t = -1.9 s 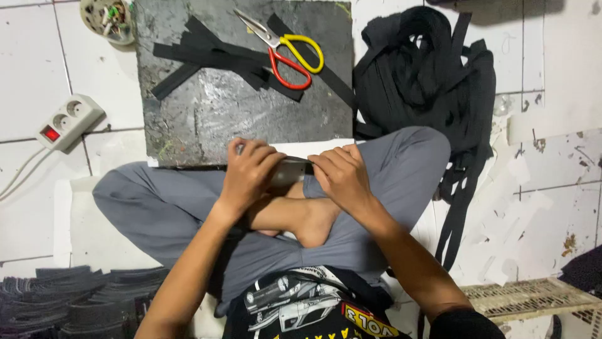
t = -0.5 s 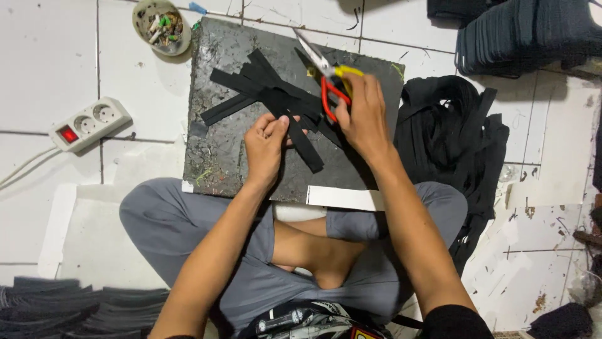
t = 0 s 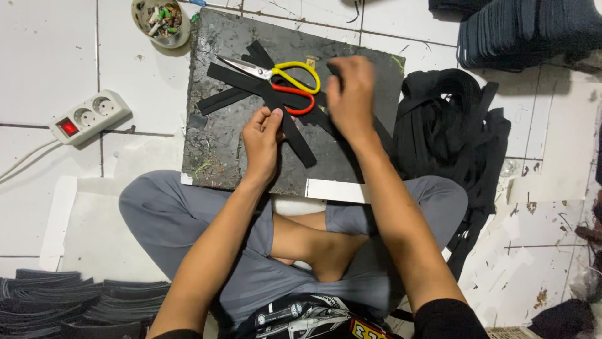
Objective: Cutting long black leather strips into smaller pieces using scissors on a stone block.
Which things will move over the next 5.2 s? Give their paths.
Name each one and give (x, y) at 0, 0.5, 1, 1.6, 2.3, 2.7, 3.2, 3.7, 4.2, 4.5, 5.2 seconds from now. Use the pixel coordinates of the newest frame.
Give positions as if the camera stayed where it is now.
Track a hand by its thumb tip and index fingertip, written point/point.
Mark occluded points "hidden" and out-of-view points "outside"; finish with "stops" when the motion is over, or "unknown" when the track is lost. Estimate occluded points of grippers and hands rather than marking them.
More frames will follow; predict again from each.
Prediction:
long black leather strip: (380, 132) (343, 122) (321, 145) (316, 151) (306, 138) (306, 140) (309, 136) stops
short black leather strip: (293, 135) (304, 140) (299, 149) (296, 139) (291, 135) (286, 132) (288, 130) (285, 128) (287, 127) (288, 126) (291, 127)
left hand: (277, 111)/(283, 115) (294, 124)/(295, 126) (297, 136)/(295, 145) (298, 135)/(298, 140) (283, 122)/(280, 124) (264, 116)/(263, 113) (265, 118)/(265, 114) (264, 117)/(260, 117) (264, 117)/(263, 111) (266, 115)/(266, 113) (269, 117)/(269, 119)
right hand: (326, 83)/(327, 65) (339, 114)/(344, 111) (321, 146)/(325, 132) (308, 145)/(308, 133) (308, 145)/(307, 113) (325, 142)/(319, 119) (317, 155)/(317, 118) (314, 147)/(320, 142) (319, 141)/(325, 140) (322, 142)/(327, 129) (325, 140)/(328, 126)

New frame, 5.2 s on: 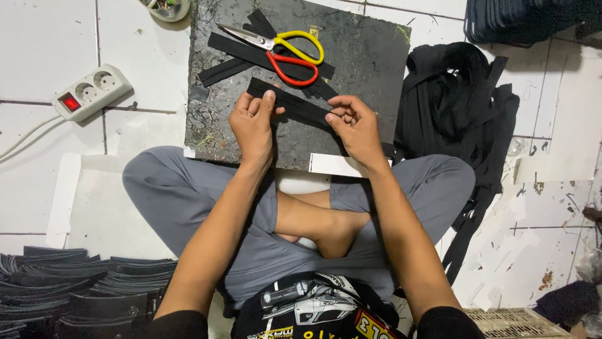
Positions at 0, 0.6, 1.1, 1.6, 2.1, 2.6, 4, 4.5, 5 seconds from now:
long black leather strip: (312, 110) (312, 111) (313, 111) (316, 112) (316, 113) (317, 111) (316, 109) (317, 120) (322, 123)
short black leather strip: (293, 104) (293, 105) (292, 103) (291, 104) (291, 104) (288, 104) (285, 102) (283, 110) (276, 115)
left hand: (270, 93)/(269, 95) (270, 93)/(269, 96) (269, 91)/(266, 100) (266, 91)/(263, 95) (265, 91)/(264, 93) (261, 91)/(258, 97) (257, 91)/(254, 92) (305, 111)/(302, 91) (313, 121)/(308, 120)

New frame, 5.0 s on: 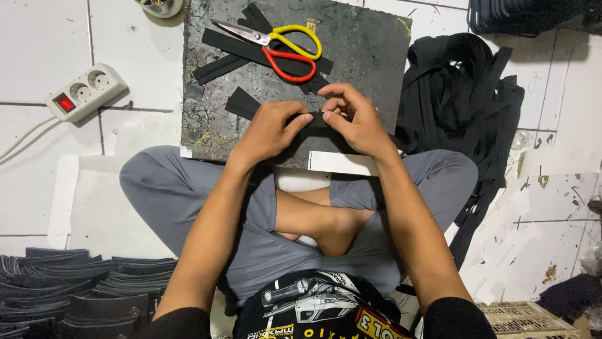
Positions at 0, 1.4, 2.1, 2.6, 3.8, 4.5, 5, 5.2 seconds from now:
scissors with red and yellow handles: (272, 42) (272, 42) (275, 45) (343, 137) (321, 161) stops
long black leather strip: (318, 120) (317, 118) (323, 120) (325, 119) (334, 122) stops
right hand: (325, 116)/(322, 96) (324, 104)/(323, 89) (293, 58)/(279, 34) (325, 151)/(328, 138) (309, 164)/(308, 166) stops

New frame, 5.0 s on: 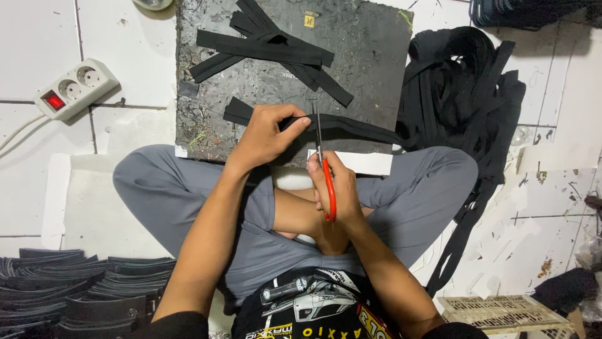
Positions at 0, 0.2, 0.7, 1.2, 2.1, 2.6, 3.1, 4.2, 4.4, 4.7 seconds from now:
scissors with red and yellow handles: (322, 160) (322, 160) (321, 160) (320, 162) (320, 161) (351, 85) (346, 61) stops
long black leather strip: (334, 122) (334, 123) (334, 124) (333, 121) (354, 124) (354, 124) (354, 124) (397, 128) (395, 133) (379, 130)
short black leather strip: (268, 116) (268, 116) (268, 116) (265, 115) (264, 115) (270, 101) (275, 98) (375, 144) (376, 144) (382, 147)
short black leather strip: hidden hidden hidden hidden (263, 118) (256, 106) (261, 101) (265, 107) stops
left hand: (307, 122)/(301, 121) (307, 121)/(302, 121) (307, 122)/(301, 121) (305, 120)/(299, 117) (303, 119)/(299, 117) (301, 97)/(301, 84) (304, 97)/(301, 91) (408, 144)/(413, 138) (412, 144)/(415, 137) (418, 141)/(414, 136)
right hand: (309, 161)/(310, 167) (310, 161)/(310, 167) (309, 161)/(309, 166) (309, 164)/(309, 168) (310, 160)/(311, 169) (340, 96)/(356, 80) (388, 80)/(387, 72) (397, 125)/(396, 120) (393, 132)/(391, 126) (378, 129)/(377, 130)

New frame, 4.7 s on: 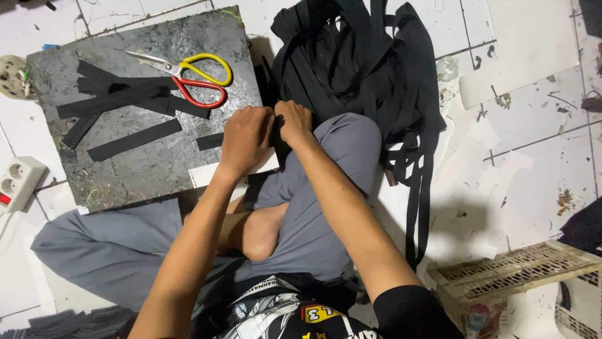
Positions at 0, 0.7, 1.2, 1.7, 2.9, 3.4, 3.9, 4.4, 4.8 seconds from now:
long black leather strip: (279, 118) (247, 133) (170, 113) (197, 135) (227, 122) (177, 101) (161, 103) (161, 106) (179, 122)
short black leather strip: (235, 138) (213, 117) outside (174, 121) (188, 137) (148, 125) (129, 127) (55, 145) (101, 155)
left hand: (274, 119)/(268, 116) (239, 125)/(241, 127) outside/(15, 125) (186, 140)/(189, 113) (189, 129)/(199, 119) (151, 122)/(153, 121) (140, 133)/(148, 120) (25, 125)/(40, 114) (87, 130)/(100, 125)
right hand: (281, 116)/(282, 118) (244, 144)/(245, 134) (303, 89)/(324, 102) (190, 112)/(197, 117) (255, 133)/(248, 121) (199, 133)/(189, 99) (169, 136)/(148, 121) (308, 68)/(296, 39) (298, 112)/(300, 51)

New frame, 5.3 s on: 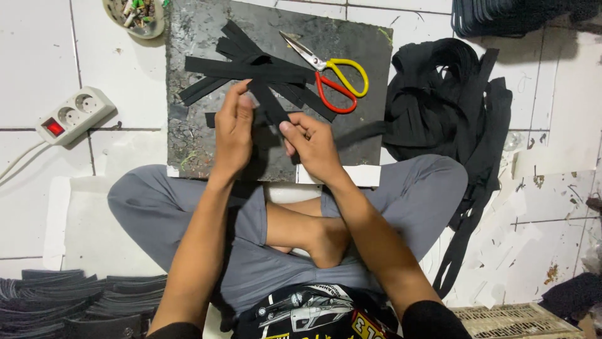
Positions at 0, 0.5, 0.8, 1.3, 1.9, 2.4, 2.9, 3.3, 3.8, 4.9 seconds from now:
long black leather strip: (356, 137) (347, 144) (345, 144) (344, 147) (347, 145) (349, 148) (350, 148) (351, 155) (355, 155) (361, 155)
short black leather strip: (273, 111) (265, 111) (256, 115) (262, 115) (264, 110) (261, 113) (250, 114) (250, 116) (255, 112) (255, 111)
left hand: (251, 101)/(260, 93) (257, 101)/(257, 102) (237, 95)/(242, 94) (243, 95)/(241, 86) (250, 93)/(254, 88) (242, 90)/(245, 85) (229, 93)/(233, 89) (224, 93)/(230, 90) (225, 92)/(233, 83) (221, 90)/(232, 79)
right hand: (281, 130)/(277, 130) (278, 120)/(273, 113) (268, 119)/(265, 108) (259, 129)/(260, 115) (270, 134)/(273, 115) (271, 149)/(275, 112) (269, 141)/(268, 110) (268, 140)/(265, 124) (281, 128)/(284, 119) (288, 138)/(291, 113)

